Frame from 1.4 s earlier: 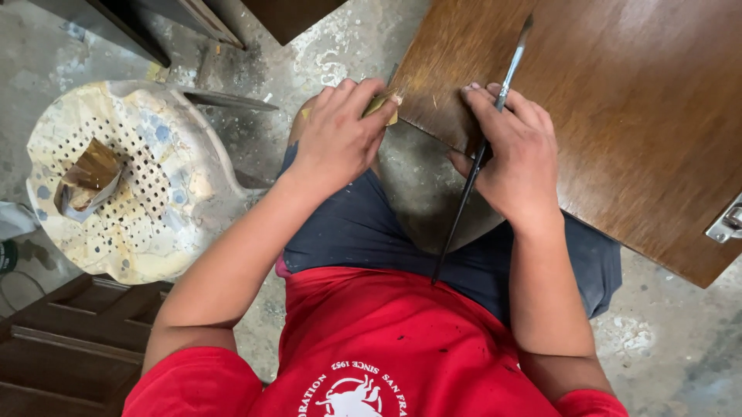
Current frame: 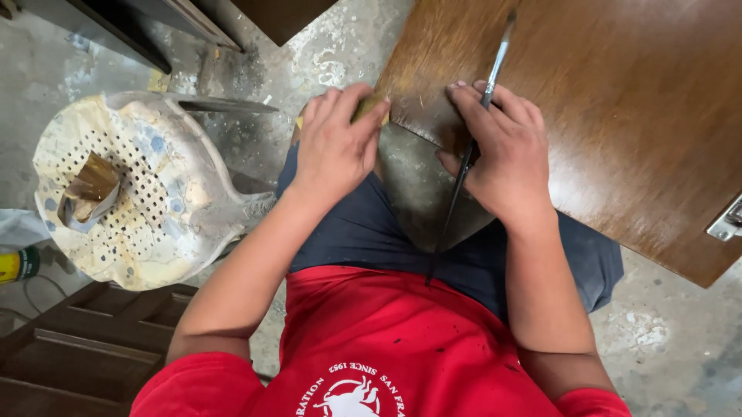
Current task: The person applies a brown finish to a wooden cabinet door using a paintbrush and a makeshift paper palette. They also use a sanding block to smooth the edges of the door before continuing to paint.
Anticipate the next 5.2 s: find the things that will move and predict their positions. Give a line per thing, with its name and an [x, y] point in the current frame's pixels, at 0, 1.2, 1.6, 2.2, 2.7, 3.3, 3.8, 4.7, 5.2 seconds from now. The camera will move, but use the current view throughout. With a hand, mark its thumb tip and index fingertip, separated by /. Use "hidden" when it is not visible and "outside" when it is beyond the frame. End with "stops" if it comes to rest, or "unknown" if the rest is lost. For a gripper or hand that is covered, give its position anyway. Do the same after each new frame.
long black-handled paintbrush: [471, 151] [470, 144] [472, 168] [484, 179] [506, 181] [424, 138] [422, 147] [446, 129] [528, 127]
stained paper palette: [92, 185] [92, 185] [92, 185] [92, 186] [196, 180] [313, 186] [327, 187] [305, 234] [350, 215]
small yellow sanding block: [372, 110] [353, 183] hidden hidden hidden hidden hidden hidden hidden
left hand: [375, 123]/[385, 105] [383, 205]/[399, 164] [168, 210]/[131, 179] [96, 198]/[87, 204] [185, 187]/[183, 165] [293, 188]/[294, 163] [300, 184]/[312, 163] [284, 207]/[303, 197] [327, 198]/[342, 184]
right hand: [447, 159]/[453, 92] [424, 152]/[442, 86] [429, 157]/[448, 92] [452, 139]/[466, 73] [458, 148]/[461, 105] [334, 173]/[336, 174] [336, 168]/[338, 171] [394, 167]/[397, 158] [467, 136]/[491, 127]

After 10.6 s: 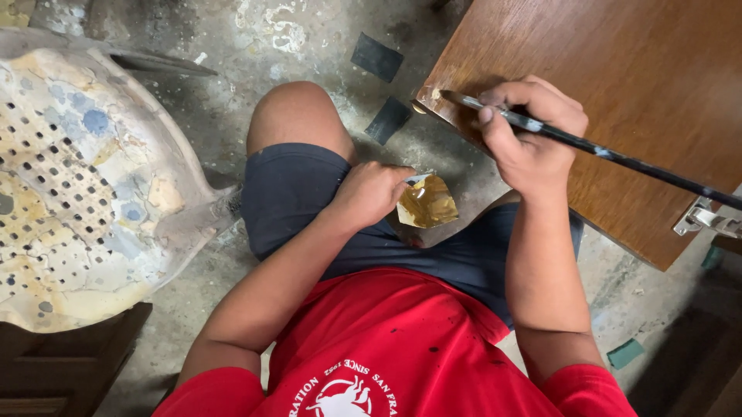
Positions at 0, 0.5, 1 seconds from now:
long black-handled paintbrush: [594, 149] [586, 256] [549, 261]
right hand: [484, 100]/[487, 106] [479, 221]/[487, 221] [454, 203]/[456, 205]

